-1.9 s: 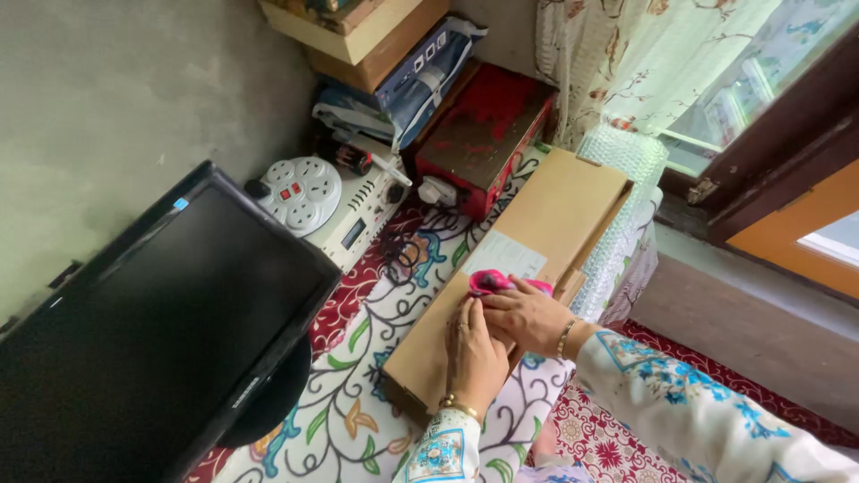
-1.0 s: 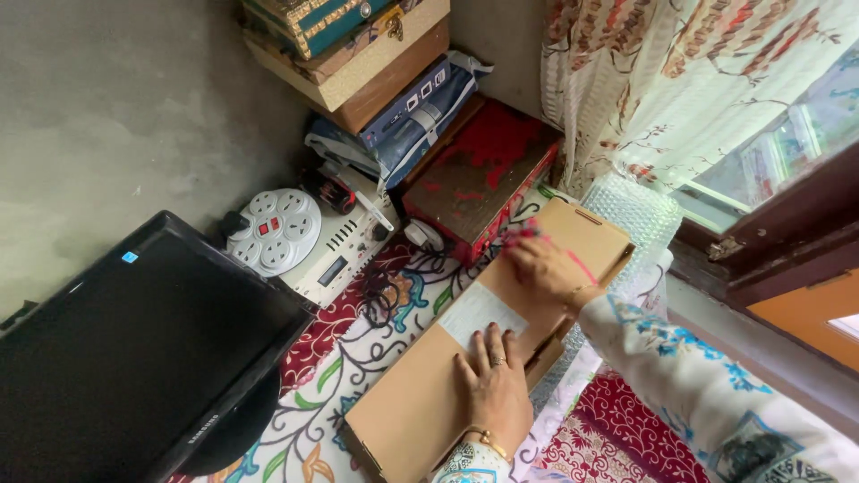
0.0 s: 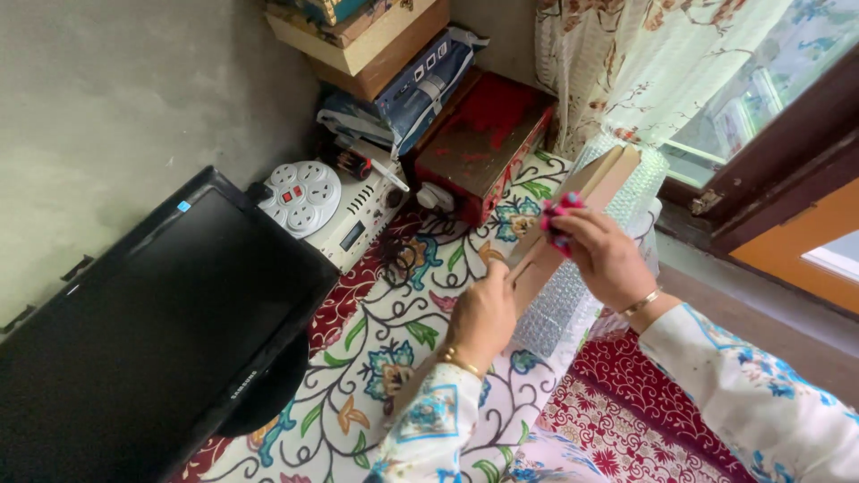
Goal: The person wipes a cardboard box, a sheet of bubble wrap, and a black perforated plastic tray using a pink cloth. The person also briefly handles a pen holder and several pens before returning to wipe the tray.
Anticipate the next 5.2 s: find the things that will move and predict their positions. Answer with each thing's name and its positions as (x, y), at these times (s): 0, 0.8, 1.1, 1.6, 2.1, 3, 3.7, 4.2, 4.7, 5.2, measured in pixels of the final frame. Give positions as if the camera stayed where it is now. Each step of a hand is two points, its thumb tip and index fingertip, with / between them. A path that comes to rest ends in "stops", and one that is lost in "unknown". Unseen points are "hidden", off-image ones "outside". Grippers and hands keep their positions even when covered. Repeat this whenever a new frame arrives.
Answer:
long brown cardboard box: (530, 263) (532, 270) (522, 278) (535, 292) (508, 297) (500, 289) (511, 294) (509, 295) (504, 297) (497, 296)
pink cloth: (561, 221) (470, 311) (537, 234) (544, 243) (545, 285) (467, 313) (515, 285) (538, 279) (550, 274) (543, 251)
left hand: (509, 284)/(505, 279) (467, 342)/(447, 330) (446, 374)/(429, 347) (454, 366)/(441, 333) (435, 359)/(431, 342) (417, 358)/(404, 338) (420, 376)/(409, 355) (440, 370)/(428, 345) (466, 359)/(454, 335) (480, 338)/(465, 317)
right hand: (569, 246)/(555, 222) (474, 357)/(448, 333) (537, 276)/(515, 255) (527, 283)/(516, 249) (542, 323)/(527, 289) (478, 354)/(453, 344) (505, 314)/(497, 283) (524, 323)/(511, 294) (534, 314)/(522, 285) (531, 298)/(516, 279)

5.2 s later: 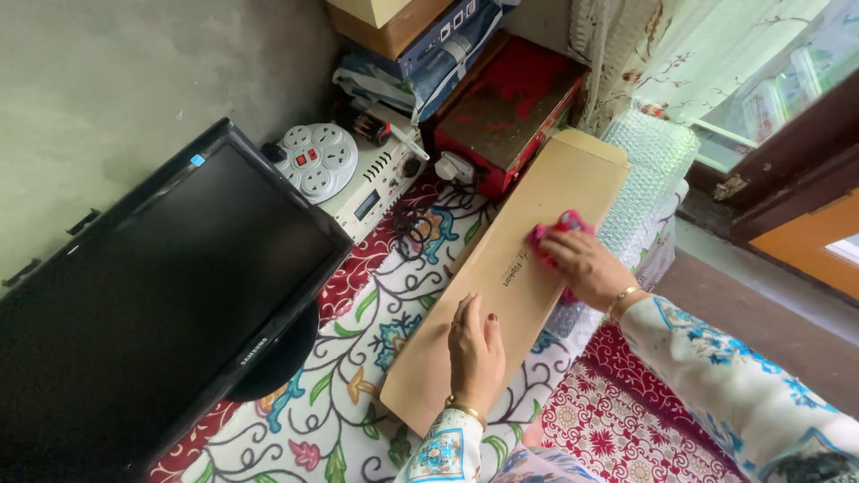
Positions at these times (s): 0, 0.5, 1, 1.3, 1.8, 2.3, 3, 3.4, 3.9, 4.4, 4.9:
long brown cardboard box: (511, 276) (503, 284) (500, 284) (497, 287) (498, 286) (496, 278) (506, 272) (510, 276) (516, 275) (524, 274) (517, 272)
pink cloth: (560, 233) (560, 198) (558, 158) (503, 231) (543, 240) (580, 212) (516, 346) (544, 275) (545, 261) (533, 254) (550, 242)
left hand: (493, 318)/(477, 297) (519, 318)/(484, 284) (530, 328)/(487, 285) (526, 328)/(483, 283) (524, 336)/(484, 290) (516, 355)/(481, 302) (471, 360)/(462, 325) (456, 365)/(444, 339) (432, 362)/(424, 340) (422, 360)/(411, 333) (461, 347)/(444, 322)
right hand: (545, 280)/(530, 261) (562, 234)/(539, 211) (555, 199)/(536, 169) (513, 271)/(482, 248) (534, 276)/(513, 256) (585, 249)/(559, 231) (506, 398)/(486, 380) (539, 321)/(524, 306) (526, 297)/(517, 269) (519, 301)/(504, 274) (541, 275)/(532, 247)

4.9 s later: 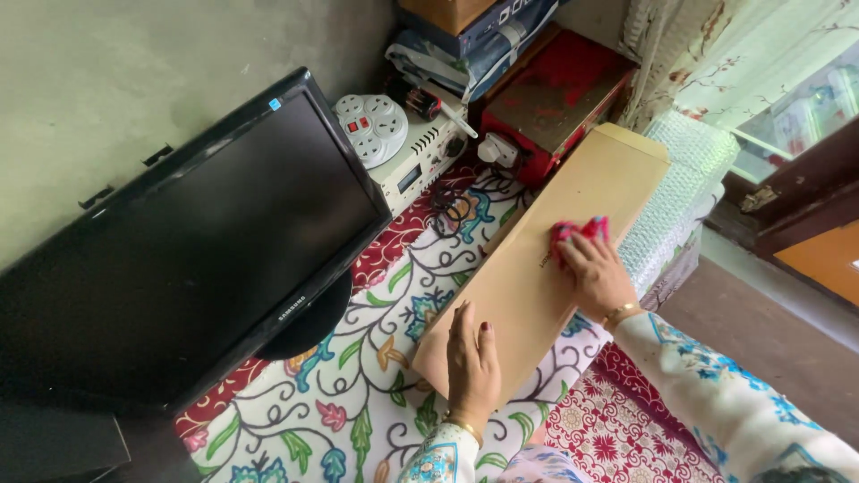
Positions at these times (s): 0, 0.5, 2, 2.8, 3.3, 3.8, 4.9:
long brown cardboard box: (546, 260) (539, 267) (522, 276) (518, 277) (521, 273) (525, 269) (541, 260)
pink cloth: (578, 236) (569, 229) (531, 213) (632, 171) (618, 194) (577, 259) (521, 307)
left hand: (486, 328)/(470, 304) (507, 311)/(486, 287) (553, 311)/(517, 272) (551, 306)/(516, 268) (549, 313)/(520, 271) (520, 366)/(504, 316) (432, 378)/(421, 354)
right hand: (567, 267)/(560, 240) (573, 267)/(552, 242) (540, 254)/(512, 231) (612, 205)/(606, 179) (609, 222)/(602, 198) (568, 283)/(558, 255) (507, 349)/(491, 318)

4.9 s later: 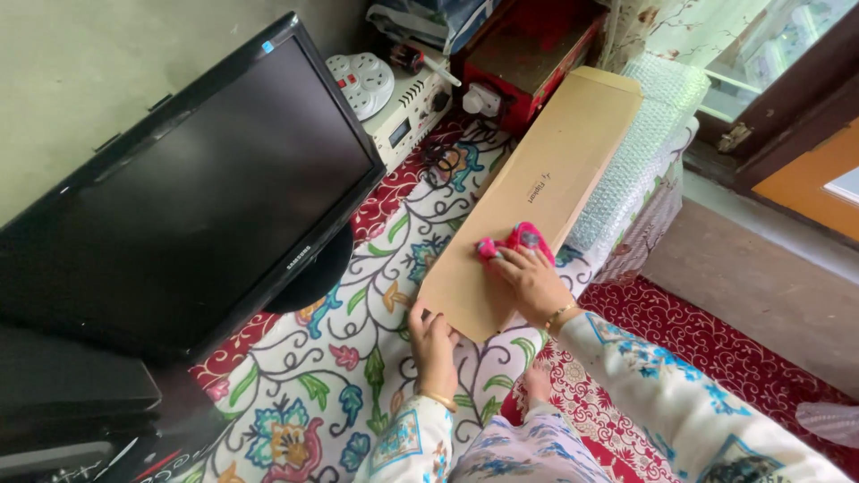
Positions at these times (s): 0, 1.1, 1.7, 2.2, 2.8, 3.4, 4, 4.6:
long brown cardboard box: (534, 199) (544, 190) (544, 197) (540, 197) (536, 202) (521, 224) (517, 227) (513, 227)
pink cloth: (518, 244) (470, 286) (524, 224) (549, 199) (555, 174) (575, 152) (600, 144) (606, 133)
left hand: (440, 316)/(429, 299) (416, 301)/(440, 287) (423, 294)/(436, 280) (444, 274)/(421, 261) (481, 257)/(456, 243) (547, 254)/(505, 217) (552, 276)/(507, 226) (552, 274)/(509, 222)
right hand: (508, 284)/(491, 257) (483, 320)/(450, 299) (512, 257)/(501, 232) (532, 240)/(520, 210) (537, 213)/(528, 186) (560, 193)/(552, 161) (584, 176)/(580, 147) (591, 163)/(586, 139)

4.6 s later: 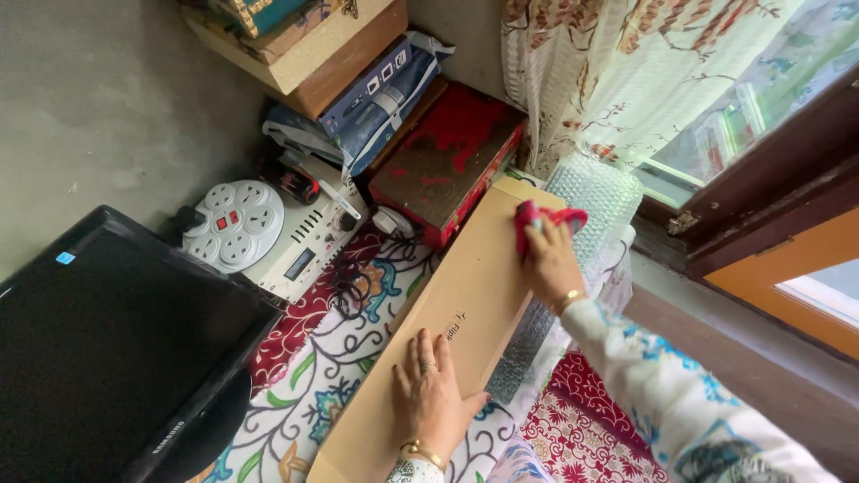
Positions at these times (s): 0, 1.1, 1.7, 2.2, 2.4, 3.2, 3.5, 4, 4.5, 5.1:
long brown cardboard box: (443, 338) (456, 327) (455, 328) (465, 323) (465, 328) (464, 327) (464, 319) (460, 320) (458, 326) (454, 333)
pink cloth: (548, 221) (533, 221) (516, 259) (487, 326) (508, 304) (437, 389) (472, 337) (497, 282) (535, 229) (540, 229)
left hand: (486, 397)/(438, 332) (479, 416)/(432, 348) (449, 454)/(404, 385) (436, 482)/(393, 422) outside/(388, 432) outside/(384, 431) (415, 458)/(392, 415) (428, 414)/(391, 385) (442, 400)/(399, 372) (475, 411)/(442, 354)
right hand: (533, 253)/(527, 227) (523, 257)/(511, 232) (504, 305)/(490, 273) (490, 379)/(467, 338) (489, 351)/(477, 319) (440, 440)/(418, 413) (461, 380)/(445, 350) (482, 322)/(470, 297) (529, 264)/(516, 240) (537, 266)/(524, 242)

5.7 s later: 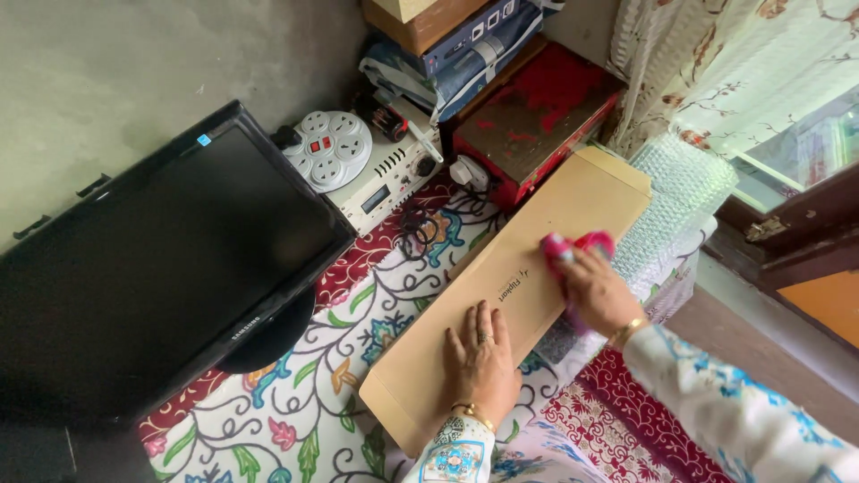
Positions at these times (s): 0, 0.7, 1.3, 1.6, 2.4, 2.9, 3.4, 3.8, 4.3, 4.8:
long brown cardboard box: (509, 293) (492, 280) (492, 283) (495, 281) (499, 268) (487, 278) (403, 316) (355, 337) (344, 345) (350, 334)
pink cloth: (577, 251) (588, 236) (600, 182) (479, 258) (576, 303) (579, 300) (503, 335) (454, 344) (443, 347) (452, 336)
left hand: (516, 370)/(495, 311) (474, 357)/(481, 321) (495, 349)/(464, 301) (488, 347)/(465, 303) (505, 342)/(508, 336) (451, 353)/(452, 332) (354, 412)/(361, 391) (312, 432)/(318, 412) (302, 437)/(305, 418) (319, 430)/(324, 407)
right hand: (572, 284)/(556, 256) (568, 274)/(563, 250) (572, 219)/(566, 203) (481, 308)/(456, 273) (576, 267)/(584, 276) (580, 254)/(576, 268) (494, 292)/(491, 295) (442, 305)/(445, 307) (430, 308)/(437, 315) (433, 302)/(448, 308)

